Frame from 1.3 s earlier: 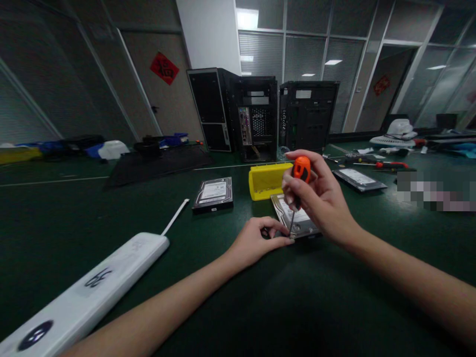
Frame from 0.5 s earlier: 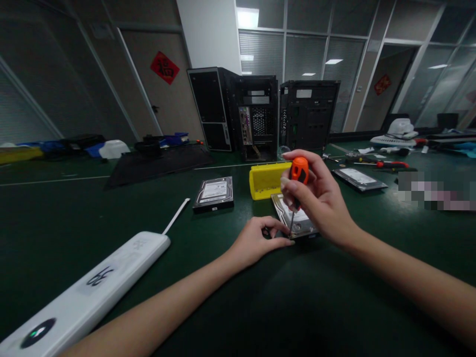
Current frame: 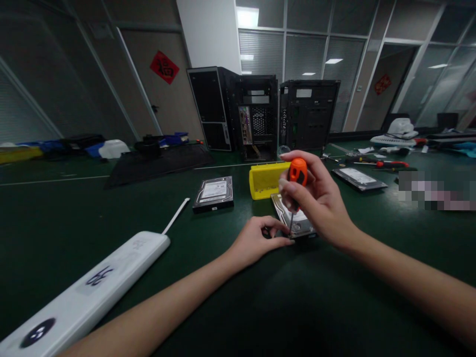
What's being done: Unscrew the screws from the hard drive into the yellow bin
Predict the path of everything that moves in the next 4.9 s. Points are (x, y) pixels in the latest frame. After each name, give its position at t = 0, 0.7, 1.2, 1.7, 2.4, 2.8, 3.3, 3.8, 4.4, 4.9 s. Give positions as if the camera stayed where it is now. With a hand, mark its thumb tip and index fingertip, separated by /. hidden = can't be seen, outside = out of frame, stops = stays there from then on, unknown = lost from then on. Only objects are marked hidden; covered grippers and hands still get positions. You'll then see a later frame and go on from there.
right hand: (286, 189)/(284, 161) (288, 187)/(285, 160) (289, 185)/(287, 160) (290, 185)/(287, 159) (283, 190)/(288, 165) (294, 177)/(280, 155) stops

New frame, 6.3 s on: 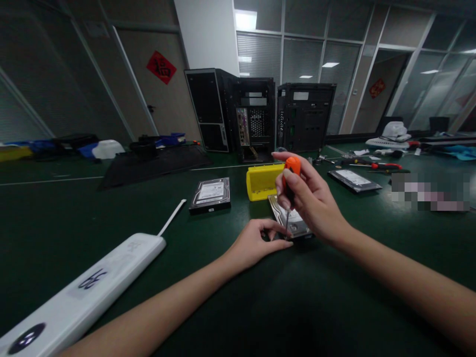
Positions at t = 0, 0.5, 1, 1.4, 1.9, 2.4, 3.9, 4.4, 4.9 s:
orange and black screwdriver: (289, 192) (291, 192) (331, 170) (327, 178) (324, 181) (324, 181) (324, 180) (325, 181) (321, 185)
left hand: (293, 244)/(291, 236) (293, 242)/(290, 237) (284, 223)/(284, 223) (287, 180)/(284, 182) (279, 184)/(275, 185) (258, 186)/(260, 189) (260, 190)/(258, 195) (259, 189)/(258, 192) (282, 231)/(283, 231)
right hand: (288, 176)/(275, 157) (291, 175)/(279, 154) (351, 136)/(331, 129) (339, 151)/(326, 149) (332, 152)/(318, 150) (329, 152)/(316, 149) (325, 155)/(313, 149) (323, 154)/(313, 149) (319, 160)/(308, 154)

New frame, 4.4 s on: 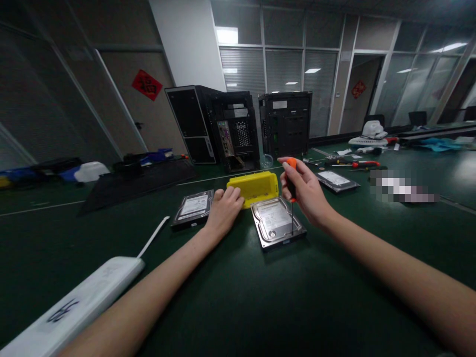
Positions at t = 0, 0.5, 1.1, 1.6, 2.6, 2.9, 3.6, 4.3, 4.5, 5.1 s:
orange and black screwdriver: (292, 191) (289, 195) (287, 197) (285, 199) (284, 202) (283, 202) (284, 203) (284, 204) (281, 201) (272, 200)
left hand: (241, 202)/(241, 204) (260, 243)/(262, 242) (261, 244)/(264, 245) (262, 250)/(265, 244) (265, 251)/(265, 244) (264, 251)/(266, 246) (259, 240)/(260, 237) (261, 249)/(269, 244) (265, 251)/(267, 247) (269, 250)/(267, 245)
right hand: (287, 167)/(280, 162) (284, 173)/(276, 167) (281, 176)/(271, 171) (279, 178)/(271, 174) (277, 181)/(269, 177) (276, 181)/(269, 178) (276, 183)/(268, 179) (275, 184)/(269, 181) (279, 176)/(275, 176) (273, 180)/(269, 171)

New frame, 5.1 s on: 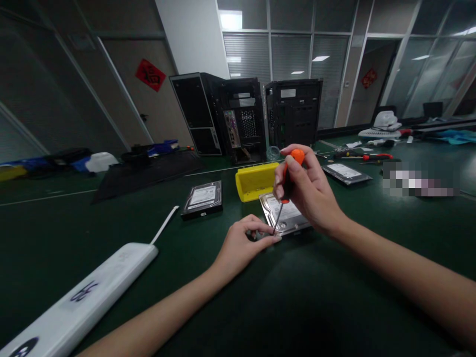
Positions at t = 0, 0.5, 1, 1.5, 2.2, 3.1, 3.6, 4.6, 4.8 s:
orange and black screwdriver: (288, 186) (280, 192) (279, 192) (276, 193) (274, 193) (271, 192) stops
right hand: (290, 165)/(285, 156) (279, 174)/(273, 163) (278, 175)/(271, 163) (271, 176)/(265, 164) (269, 175)/(263, 163) (263, 178)/(257, 164) (269, 168)/(255, 155) (257, 177)/(255, 165) (263, 169)/(249, 164)

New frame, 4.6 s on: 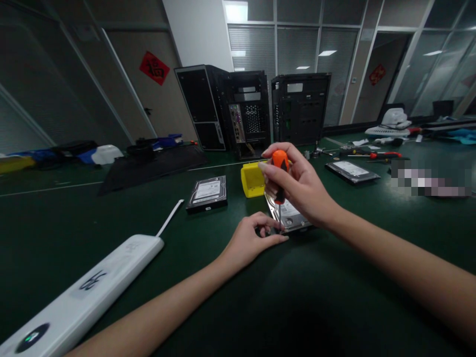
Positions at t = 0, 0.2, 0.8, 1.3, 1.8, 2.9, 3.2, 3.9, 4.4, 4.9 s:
left hand: (287, 237)/(285, 230) (287, 235)/(285, 231) (288, 237)/(285, 230) (288, 236)/(283, 229) (286, 236)/(284, 230) (285, 238)/(282, 227) (283, 238)/(279, 228) (266, 232)/(264, 225) (263, 228)/(262, 229) (264, 226)/(263, 227)
right hand: (268, 170)/(266, 157) (275, 161)/(259, 156) (271, 169)/(257, 157) (274, 164)/(273, 161) (278, 161)/(268, 161) (286, 157)/(268, 153) (263, 173)/(269, 170) (270, 172)/(266, 158) (271, 165)/(272, 158) (268, 163)/(265, 160)

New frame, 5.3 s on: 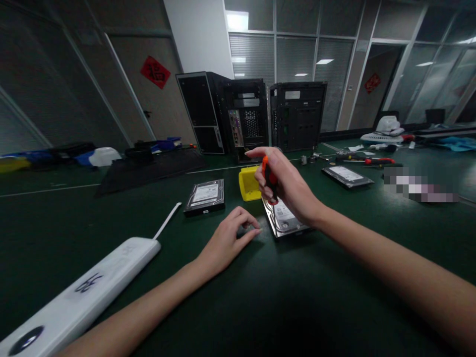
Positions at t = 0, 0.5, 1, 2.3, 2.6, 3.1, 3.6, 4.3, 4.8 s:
orange and black screwdriver: (272, 189) (275, 190) (271, 190) (277, 190) (278, 188) (277, 190) (282, 190) (327, 183) hidden
left hand: (260, 229)/(260, 230) (261, 230)/(258, 232) (260, 228)/(256, 230) (258, 229)/(261, 227) (255, 221)/(254, 233) (255, 222)/(254, 230) (257, 225)/(255, 224) (272, 205)/(267, 200) (271, 209)/(265, 200)
right hand: (267, 158)/(253, 160) (261, 165)/(258, 161) (256, 173)/(257, 162) (260, 167)/(266, 166) (270, 157)/(263, 163) (264, 167)/(270, 169) (272, 162)/(272, 175) (329, 142)/(318, 162) (276, 210)/(269, 209)

